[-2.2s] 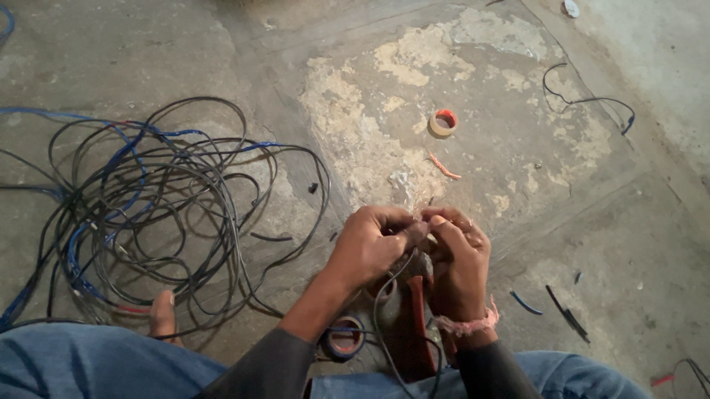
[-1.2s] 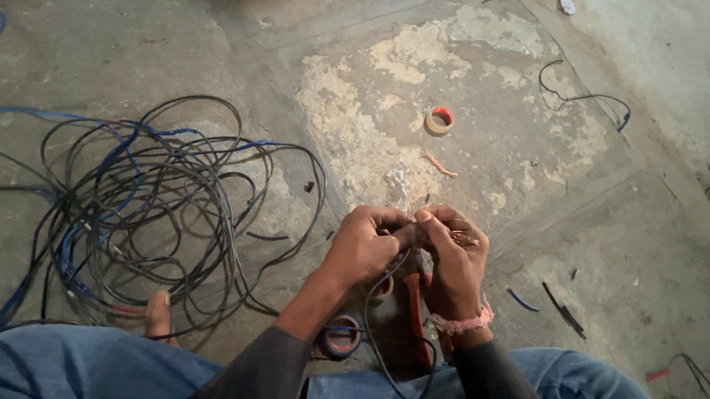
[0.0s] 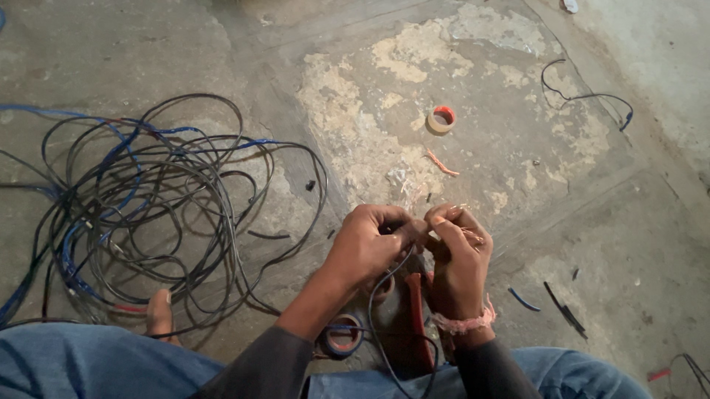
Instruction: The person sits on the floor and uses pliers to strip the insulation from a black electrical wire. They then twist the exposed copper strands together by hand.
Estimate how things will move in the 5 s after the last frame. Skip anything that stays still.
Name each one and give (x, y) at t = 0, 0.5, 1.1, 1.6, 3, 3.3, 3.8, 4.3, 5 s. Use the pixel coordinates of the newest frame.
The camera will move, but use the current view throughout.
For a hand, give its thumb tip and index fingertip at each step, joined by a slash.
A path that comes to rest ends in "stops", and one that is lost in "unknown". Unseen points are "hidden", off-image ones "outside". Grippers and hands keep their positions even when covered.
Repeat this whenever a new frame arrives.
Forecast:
right hand: (442, 217)/(431, 220) (435, 211)/(423, 204) (440, 209)/(430, 211) stops

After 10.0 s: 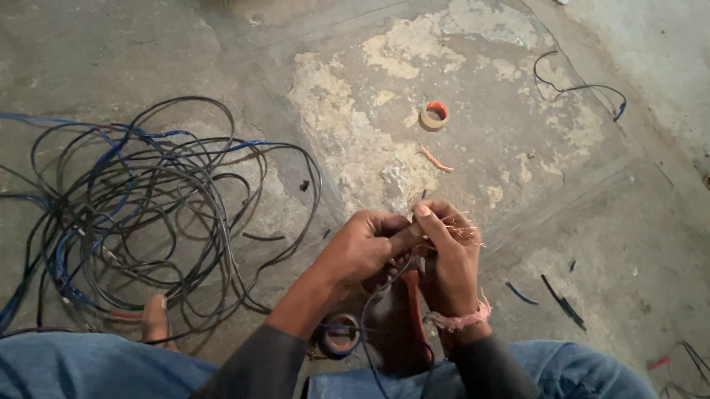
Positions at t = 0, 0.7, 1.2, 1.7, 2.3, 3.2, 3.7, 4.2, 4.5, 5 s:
left hand: (421, 231)/(420, 247) (423, 232)/(420, 237) (431, 242)/(421, 246) (419, 249)/(411, 244) (419, 248)/(411, 243) (418, 249)/(410, 241) (417, 246)/(411, 237) (413, 247)/(407, 239) (415, 247)/(407, 236) (415, 242)/(414, 231)
right hand: (423, 211)/(418, 210) (425, 214)/(417, 217) (440, 222)/(439, 224) (429, 214)/(425, 213) (427, 221)/(420, 218) (427, 221)/(423, 218) (423, 221)/(422, 216) stops

